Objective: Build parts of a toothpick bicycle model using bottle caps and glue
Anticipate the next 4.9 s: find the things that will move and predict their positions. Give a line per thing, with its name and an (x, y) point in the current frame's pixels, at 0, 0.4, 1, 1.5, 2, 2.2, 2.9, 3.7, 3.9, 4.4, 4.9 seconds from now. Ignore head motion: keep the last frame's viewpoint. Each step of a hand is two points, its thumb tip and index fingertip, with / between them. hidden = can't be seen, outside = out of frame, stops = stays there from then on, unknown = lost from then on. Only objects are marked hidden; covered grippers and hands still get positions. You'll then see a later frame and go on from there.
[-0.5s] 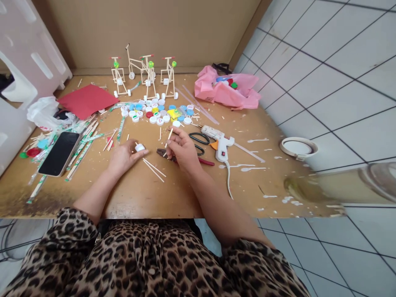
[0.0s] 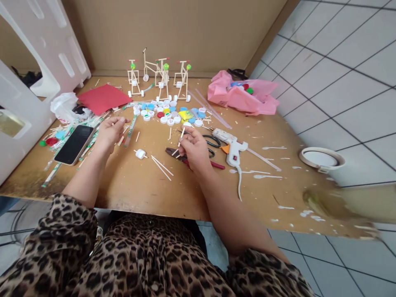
medium wooden stick: (181, 137) (181, 134) (168, 137) (154, 140) (152, 144) (154, 147) (153, 151) (152, 150) (151, 149) (152, 150) (151, 140)
medium wooden stick: (170, 133) (170, 133) (168, 126) (157, 143) (156, 147) (156, 148) (155, 151) (153, 150) (153, 149) (154, 149) (153, 140)
left hand: (127, 119)/(127, 123) (135, 128)/(133, 133) (131, 121)/(129, 127) (158, 145)/(158, 150) (160, 153)/(156, 155) (161, 153)/(157, 158) (160, 152)/(160, 152) (160, 149)/(156, 153) (160, 149)/(155, 153) (154, 149)/(152, 150) (135, 147)/(139, 144)
right hand: (177, 138)/(181, 129) (176, 134)/(178, 125) (170, 134)/(169, 132) (146, 141)/(156, 146) (147, 166)/(148, 131) (148, 162)/(148, 137) (147, 165)/(146, 138) (146, 161)/(146, 140) (145, 163)/(147, 136) (149, 143)/(154, 144) (148, 134)/(152, 136)

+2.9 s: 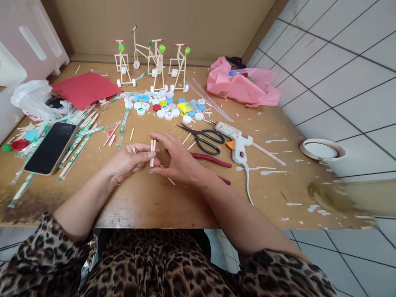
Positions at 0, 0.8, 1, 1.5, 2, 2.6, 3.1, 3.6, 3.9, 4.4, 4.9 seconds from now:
white bottle-cap wheel with axle: hidden hidden hidden hidden (139, 149) (147, 149) stops
medium wooden stick: (152, 153) (151, 151) (150, 150) (151, 151) (148, 138) (148, 140) (150, 139) (160, 132) (157, 133) (159, 132) (155, 136)
medium wooden stick: (154, 152) (153, 151) (152, 150) (153, 151) (150, 138) (150, 140) (152, 139) (162, 132) (159, 133) (161, 132) (157, 136)
short wooden stick: (134, 149) (132, 149) (131, 147) (130, 149) hidden hidden hidden (116, 126) (118, 127) (122, 129) (126, 131)
left hand: (161, 155)/(161, 153) (162, 151)/(156, 155) (162, 150)/(155, 154) (154, 150)/(150, 151) (129, 147)/(133, 143) (138, 150)/(141, 150) (127, 125)/(131, 129) (123, 126)/(123, 129) (128, 130)/(127, 137) (131, 134)/(128, 135) (140, 137)/(132, 136)
right hand: (145, 170)/(142, 137) (144, 165)/(142, 139) (144, 169)/(143, 134) (148, 144)/(153, 145) (145, 131)/(149, 133) (145, 134)/(148, 136) (145, 131)/(149, 134) (154, 125)/(160, 127) (154, 128)/(154, 130) (155, 126)/(154, 127) (152, 130)/(149, 130)

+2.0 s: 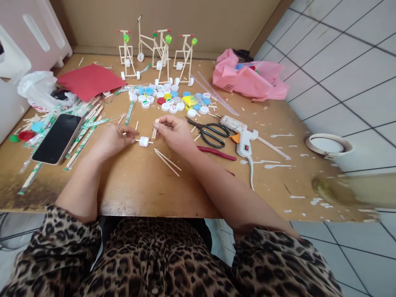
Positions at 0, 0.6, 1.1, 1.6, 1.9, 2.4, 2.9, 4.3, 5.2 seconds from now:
white bottle-cap wheel with axle: (144, 142) (152, 142) stops
medium wooden stick: (154, 130) (154, 133) (156, 131) (166, 125) (162, 127) (163, 126) (159, 130) hidden hidden
medium wooden stick: (156, 130) (156, 133) (158, 131) (168, 125) (164, 127) (166, 126) (161, 130) hidden hidden
short wooden stick: (136, 125) (136, 125) (136, 125) (136, 125) (136, 125) (138, 124) (139, 128) (155, 137) (154, 136)
short wooden stick: hidden hidden hidden (121, 119) (124, 120) (128, 122) (131, 124) (153, 137) (152, 136)
left hand: (134, 140)/(138, 136) (143, 143)/(146, 144) (133, 118)/(137, 121) (128, 119)/(129, 121) (134, 123)/(132, 130) (136, 128)/(133, 128) (145, 130)/(138, 129) (166, 138)/(156, 138) (164, 135)/(154, 137)
right hand: (151, 123)/(154, 126) (150, 127)/(153, 129) (151, 123)/(155, 126) (160, 117)/(166, 120) (159, 121)/(159, 123) (161, 119)/(159, 120) (156, 124)/(154, 124) (152, 145)/(146, 128) (151, 151)/(146, 124)

